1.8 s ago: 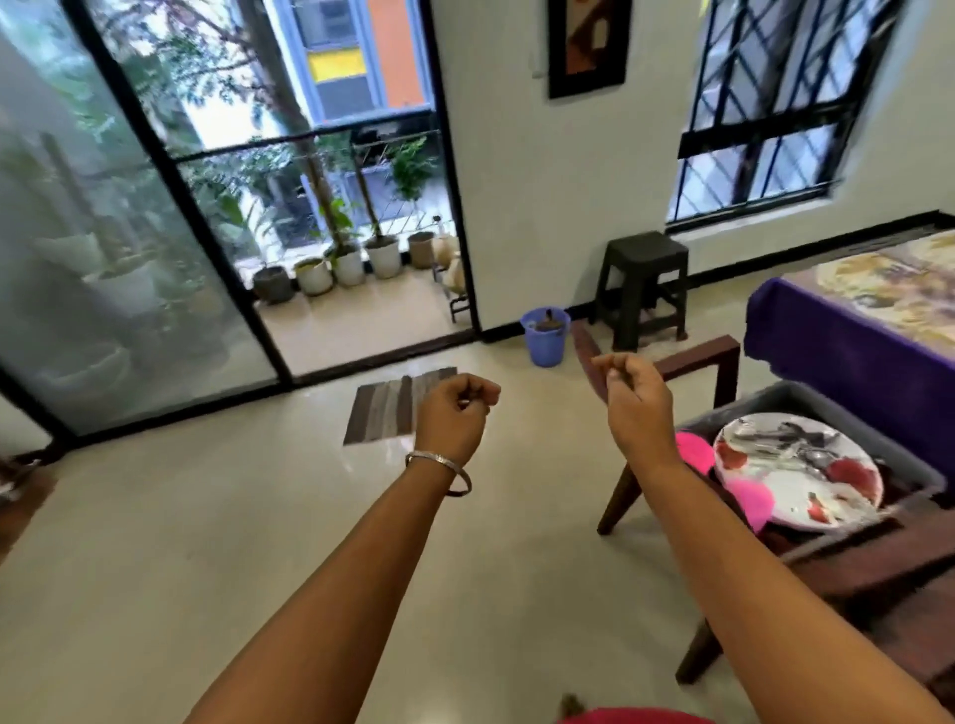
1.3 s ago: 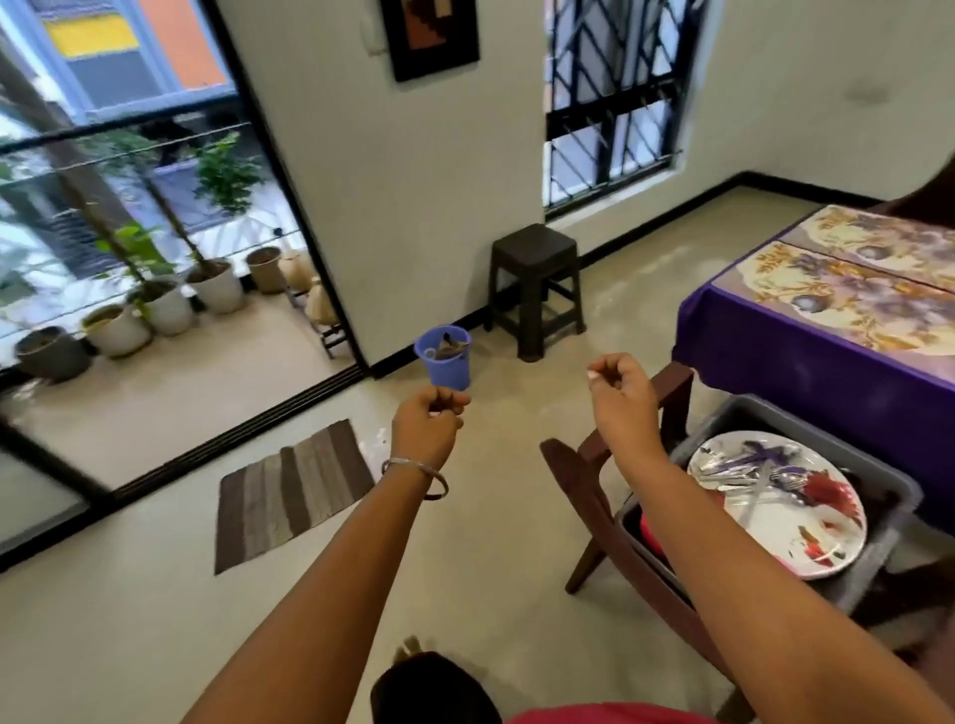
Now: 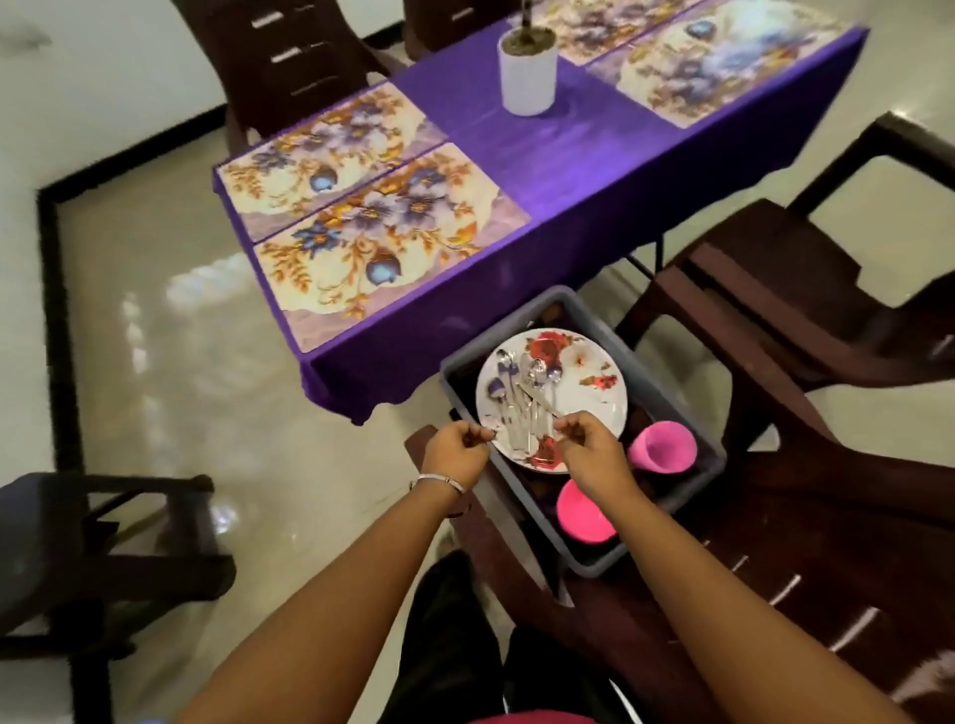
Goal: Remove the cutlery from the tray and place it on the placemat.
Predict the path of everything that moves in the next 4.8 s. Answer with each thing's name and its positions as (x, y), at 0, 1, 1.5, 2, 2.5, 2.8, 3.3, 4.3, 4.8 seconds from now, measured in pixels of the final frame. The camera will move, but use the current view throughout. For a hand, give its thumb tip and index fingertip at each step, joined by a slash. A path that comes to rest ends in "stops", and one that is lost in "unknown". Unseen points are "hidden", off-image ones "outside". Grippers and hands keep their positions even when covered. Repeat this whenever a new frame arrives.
bunch of steel cutlery: (524, 400) (519, 390) (527, 390) (526, 390) (509, 367) (437, 355) (191, 254) outside outside
left hand: (479, 452)/(493, 444) (510, 405)/(515, 400) (509, 397)/(511, 397) (529, 384)/(525, 395) (533, 363)/(535, 367) (463, 331)/(474, 336) (218, 216)/(217, 223) outside outside
right hand: (561, 446)/(554, 432) (520, 402)/(542, 400) (531, 401)/(538, 401) (523, 391)/(528, 397) (508, 379)/(495, 365) (442, 379)/(426, 345) (179, 280)/(202, 267) (8, 151)/outside (92, 129)/(51, 135)

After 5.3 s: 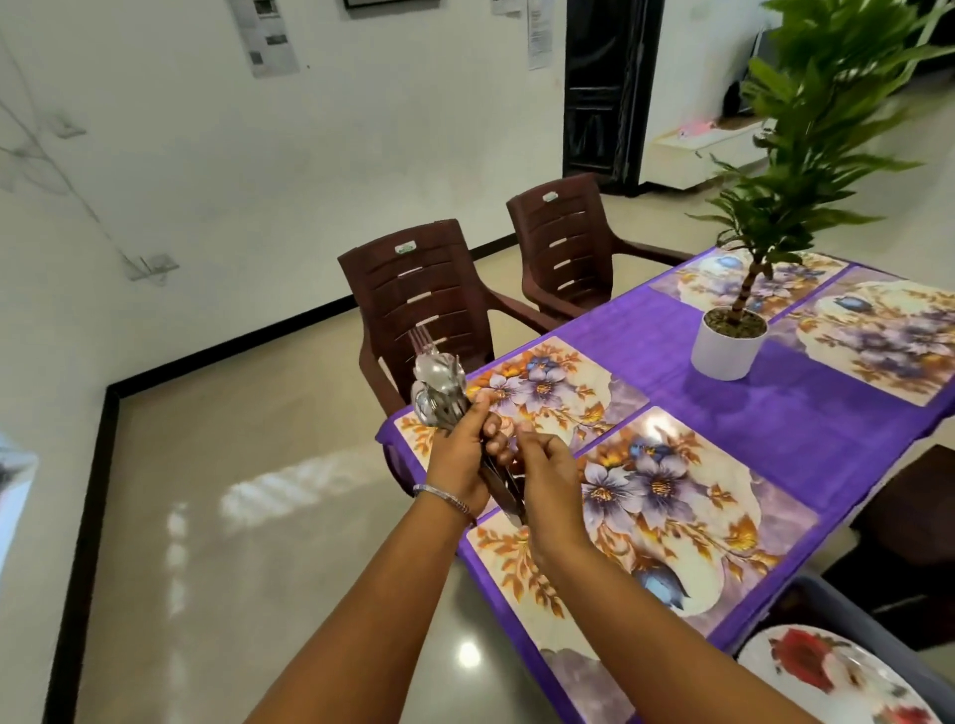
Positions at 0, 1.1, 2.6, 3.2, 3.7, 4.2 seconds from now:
bunch of steel cutlery: (467, 428) (500, 522) (455, 574) (461, 558) (574, 503) (629, 486)
steel table knife: hidden (553, 476) (542, 639) (563, 665) stops
left hand: (491, 398)/(496, 411) (515, 503)/(533, 505) (463, 551)/(478, 556) (469, 544)/(481, 547) (598, 493)/(608, 492) (649, 482)/(659, 487)
right hand: (518, 426)/(507, 442) (566, 513)/(556, 511) (543, 635)/(540, 621) (535, 592)/(542, 586) (594, 469)/(599, 471) (748, 493)/(738, 474)

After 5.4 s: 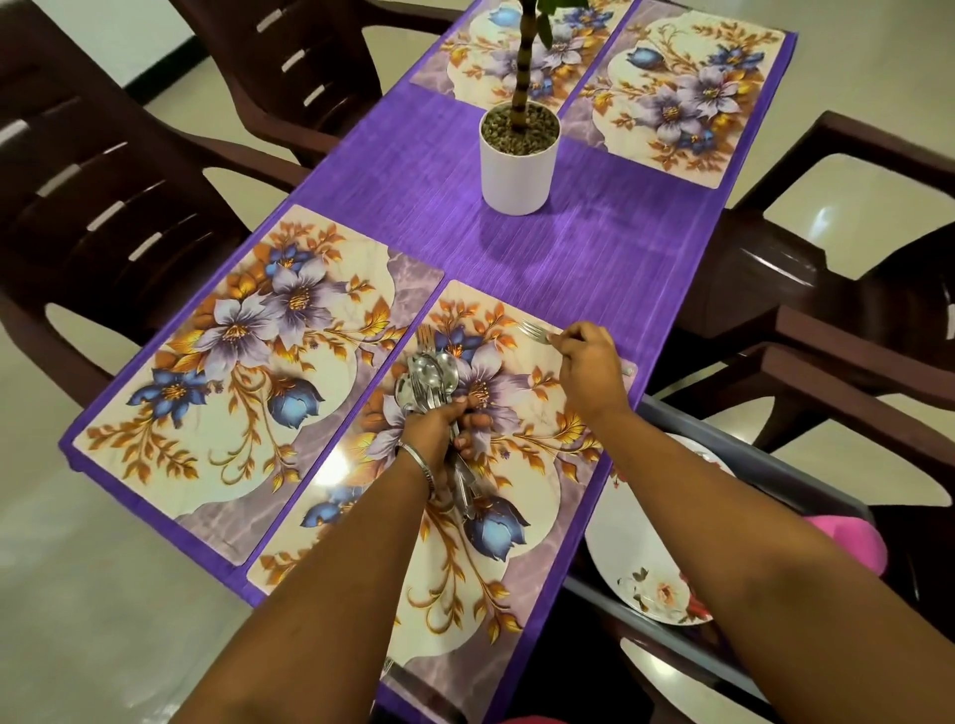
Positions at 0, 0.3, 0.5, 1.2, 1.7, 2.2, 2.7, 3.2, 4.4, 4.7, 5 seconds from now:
bunch of steel cutlery: (443, 421) (448, 426) (445, 427) (445, 426) (444, 424) (444, 424) (444, 424) (444, 425) (273, 463) (117, 428) (96, 398)
steel spoon: hidden hidden (454, 381) (540, 380) (560, 371) (565, 359) stops
steel fork: hidden hidden hidden hidden hidden hidden hidden hidden (314, 377) (184, 351) (255, 326)
left hand: (464, 402)/(480, 406) (465, 401)/(483, 405) (466, 399)/(484, 407) (466, 399)/(482, 413) (466, 400)/(481, 414) (466, 400)/(481, 414) (466, 399)/(482, 415) (467, 399)/(482, 414) (312, 424)/(323, 455) (155, 415)/(158, 443) (148, 371)/(138, 393)
right hand: (565, 348)/(559, 339) (509, 343)/(508, 334) (452, 373)/(457, 375) (531, 369)/(526, 355) (559, 370)/(552, 359) (559, 359)/(554, 348) (562, 358)/(557, 347) (561, 360)/(558, 347) (323, 379)/(329, 364) (228, 335)/(217, 335) (323, 324)/(313, 321)

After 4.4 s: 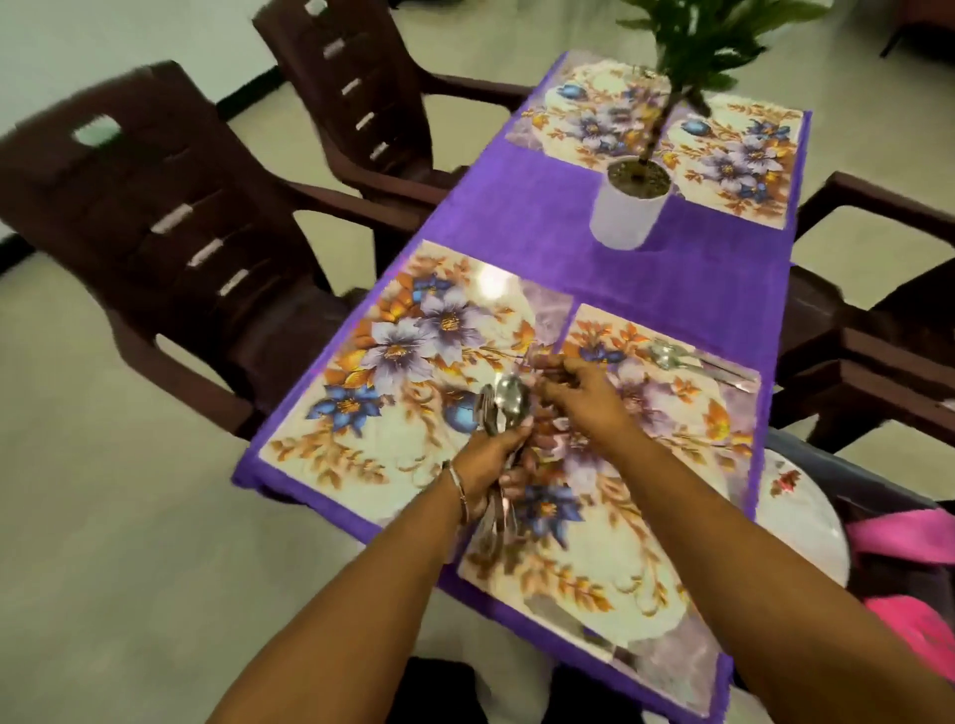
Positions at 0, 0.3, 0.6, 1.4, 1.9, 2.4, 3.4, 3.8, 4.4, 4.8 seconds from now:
bunch of steel cutlery: (498, 460) (372, 428) (320, 406) (333, 380) (290, 420) (302, 398) (304, 383) (305, 378) (312, 372) (319, 373)
steel fork: (534, 381) (445, 356) (467, 342) (422, 400) (369, 483) (355, 494) stops
steel spoon: hidden hidden hidden hidden hidden hidden (337, 353) (374, 363) (363, 444) (338, 452)
left hand: (530, 423)/(551, 448) (405, 415)/(417, 438) (360, 383)/(366, 400) (377, 381)/(367, 386) (332, 435)/(308, 438) (338, 405)/(322, 415) (342, 386)/(334, 414) (340, 387)/(324, 411) (352, 360)/(339, 378) (355, 373)/(337, 384)
right hand: (532, 384)/(532, 372) (458, 345)/(458, 343) (511, 340)/(503, 337) (470, 415)/(469, 409) (409, 511)/(415, 506) (401, 517)/(410, 515) (334, 355)/(352, 364) (414, 358)/(422, 354) (387, 467)/(388, 453) (370, 462)/(366, 454)

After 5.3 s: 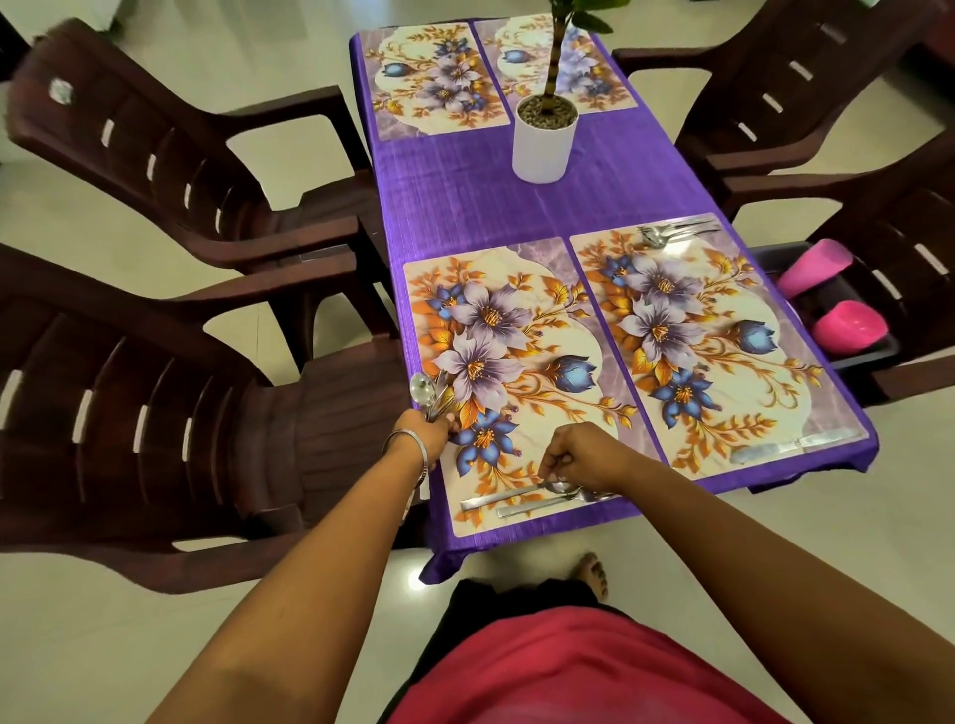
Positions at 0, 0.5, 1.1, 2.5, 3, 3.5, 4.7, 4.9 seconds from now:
bunch of steel cutlery: (422, 436) (422, 437) (442, 425) (424, 342) stops
steel table knife: hidden hidden (464, 382) (509, 242) (498, 223) stops
left hand: (450, 415)/(447, 428) (450, 417)/(448, 428) (481, 405)/(481, 425) (440, 313)/(448, 323) stops
right hand: (553, 473)/(540, 468) (554, 470)/(542, 467) (516, 379)/(515, 360) (552, 253)/(546, 254) (468, 304)/(474, 265) (452, 297)/(468, 258) (454, 304)/(464, 254) (454, 305)/(463, 254)

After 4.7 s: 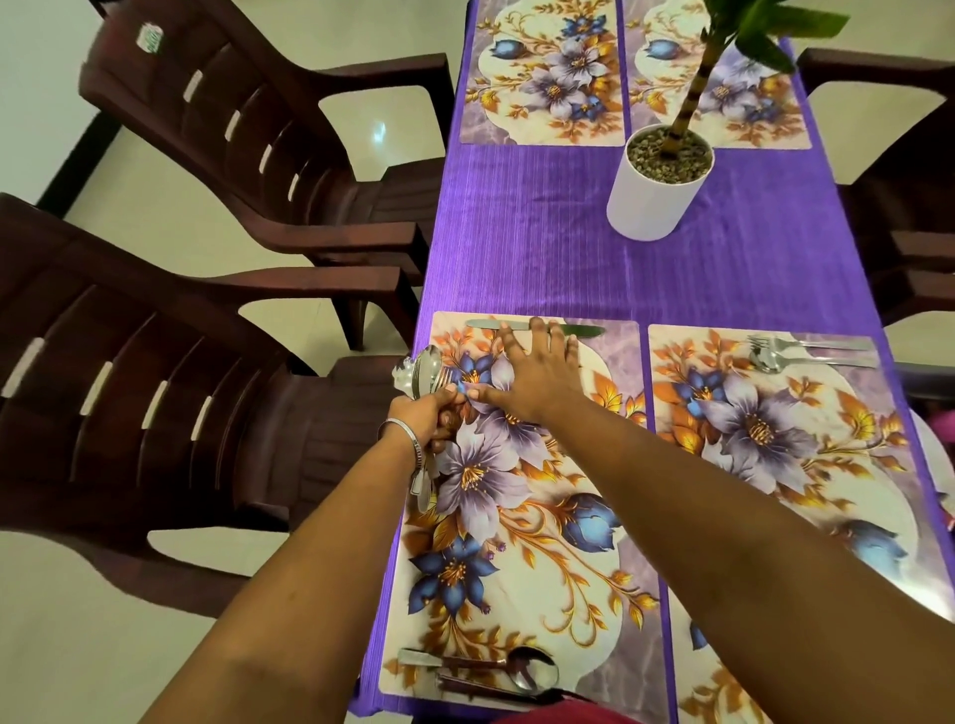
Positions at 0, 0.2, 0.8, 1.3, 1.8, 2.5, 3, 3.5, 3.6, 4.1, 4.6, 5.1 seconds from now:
bunch of steel cutlery: (424, 422) (424, 423) (200, 495) outside outside outside outside outside outside outside outside outside
steel table knife: (536, 327) (531, 330) (420, 384) hidden hidden hidden hidden hidden hidden hidden hidden hidden
left hand: (455, 388)/(460, 404) (454, 389)/(459, 405) (228, 446)/(226, 471) outside outside outside outside outside outside outside outside outside
right hand: (472, 386)/(506, 320) (472, 388)/(505, 320) (237, 408)/(241, 375) outside outside outside outside outside outside outside outside outside

